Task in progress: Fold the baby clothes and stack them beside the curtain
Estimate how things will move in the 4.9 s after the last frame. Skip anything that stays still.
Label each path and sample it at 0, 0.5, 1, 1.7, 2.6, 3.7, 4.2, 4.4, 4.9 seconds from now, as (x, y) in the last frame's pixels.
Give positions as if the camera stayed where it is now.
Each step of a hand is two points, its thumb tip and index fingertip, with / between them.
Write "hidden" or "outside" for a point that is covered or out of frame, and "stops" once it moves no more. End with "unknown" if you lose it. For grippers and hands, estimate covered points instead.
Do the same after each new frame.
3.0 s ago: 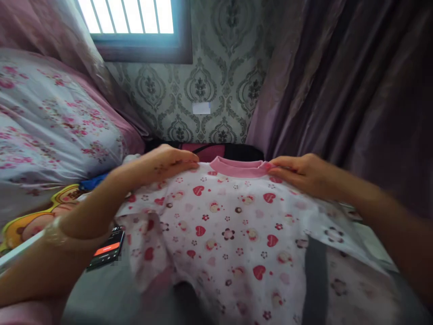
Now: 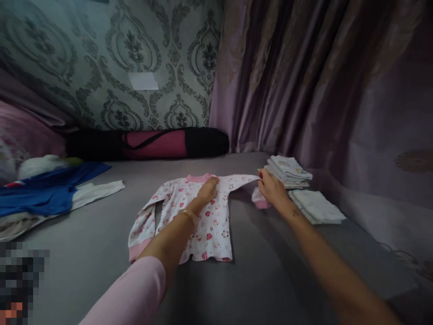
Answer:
white and pink patterned baby shirt: (203, 221) (202, 223) (201, 223) (199, 222) (196, 218) (192, 219) (196, 220) (196, 218) (196, 217)
right hand: (258, 184)/(254, 182) (276, 194)/(269, 192) (275, 189)/(277, 188) (280, 187)/(279, 188) (231, 256)/(232, 241) (241, 252)/(232, 245) (238, 252)/(232, 247) (238, 252)/(230, 245) (241, 256)/(233, 253)

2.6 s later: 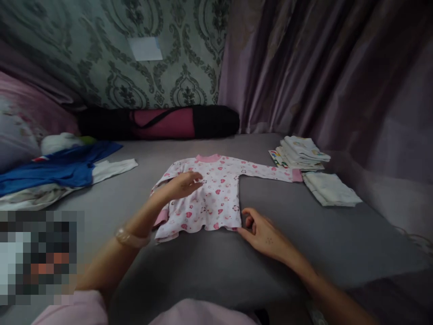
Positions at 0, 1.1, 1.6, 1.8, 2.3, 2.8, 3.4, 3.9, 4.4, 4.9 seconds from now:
left hand: (201, 184)/(204, 181) (153, 231)/(162, 233) (238, 180)/(240, 178) (242, 178)/(242, 175) (238, 169)/(236, 170) (244, 173)/(240, 172) (243, 176)/(244, 175) (249, 176)/(248, 175) (152, 187)/(148, 190) (152, 213)/(147, 213)
right hand: (241, 229)/(241, 217) (250, 227)/(241, 220) (247, 226)/(241, 222) (247, 227)/(239, 220) (249, 230)/(242, 227) (266, 214)/(263, 220) (295, 172)/(289, 170) (269, 173)/(263, 168) (216, 171)/(210, 167) (181, 165)/(176, 162)

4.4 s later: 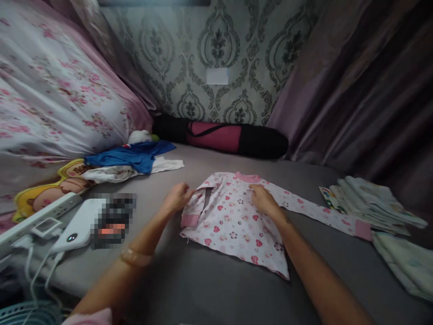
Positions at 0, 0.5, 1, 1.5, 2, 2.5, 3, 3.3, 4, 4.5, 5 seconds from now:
left hand: (195, 191)/(190, 192) (190, 216)/(185, 214) (159, 171)/(164, 168) (157, 178)/(158, 177) (168, 171)/(166, 172) (167, 164)/(166, 163) (169, 169)/(160, 165) (190, 209)/(188, 215) (198, 224)/(189, 235) (197, 238)/(194, 219) (193, 237)/(195, 228)
right hand: (255, 193)/(248, 187) (221, 177)/(216, 172) (222, 178)/(215, 172) (215, 179)/(213, 174) (216, 178)/(215, 173) (211, 178)/(214, 172) (212, 177)/(214, 170) (221, 187)/(219, 178) (224, 299)/(208, 271) (279, 255)/(283, 248) (281, 256)/(285, 254)

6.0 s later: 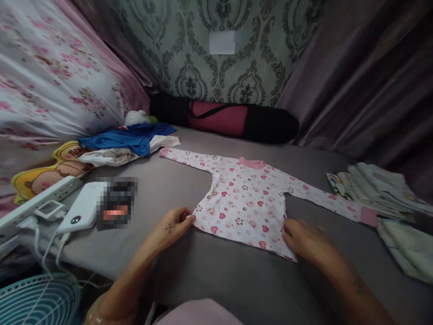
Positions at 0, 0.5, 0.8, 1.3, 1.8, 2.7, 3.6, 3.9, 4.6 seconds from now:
left hand: (196, 216)/(193, 219) (195, 222)/(199, 219) (186, 219)/(192, 206) (202, 196)/(203, 198) (212, 173)/(212, 175) (224, 179)/(223, 179) (223, 229)/(231, 211) (221, 245)/(234, 235) (243, 172)/(243, 163)
right hand: (286, 232)/(285, 236) (219, 185)/(217, 175) (214, 187)/(217, 175) (212, 189)/(217, 175) (212, 189)/(218, 176) (222, 232)/(210, 239) (267, 260)/(254, 235) (274, 296)/(251, 272) (253, 173)/(259, 165)

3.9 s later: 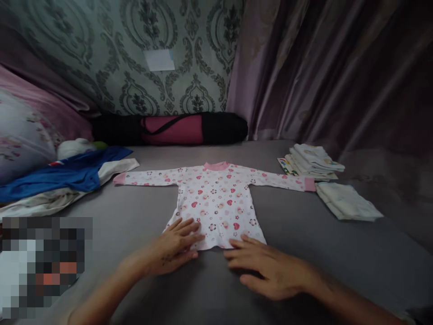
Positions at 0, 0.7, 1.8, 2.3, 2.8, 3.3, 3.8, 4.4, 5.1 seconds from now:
left hand: (195, 256)/(207, 240) (209, 176)/(208, 167) (195, 173)/(194, 167) (206, 198)/(206, 185) (220, 195)/(222, 192) (243, 172)/(244, 168) (245, 174)/(243, 167) (252, 179)/(246, 169) (254, 180)/(246, 169)
right hand: (246, 283)/(225, 270) (219, 174)/(223, 165) (207, 182)/(208, 172) (210, 201)/(206, 189) (245, 193)/(238, 189) (255, 184)/(250, 181) (257, 185)/(252, 186) (258, 181)/(261, 174) (284, 173)/(284, 171)

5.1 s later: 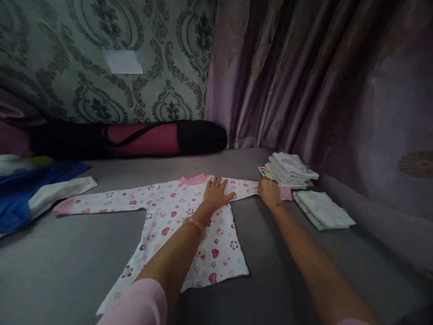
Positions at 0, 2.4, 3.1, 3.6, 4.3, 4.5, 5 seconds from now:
left hand: (235, 193)/(227, 180) (237, 196)/(230, 181) (168, 176)/(181, 183) (173, 182)/(170, 183) (164, 187)/(164, 190) (163, 187)/(163, 192) (163, 188)/(162, 195)

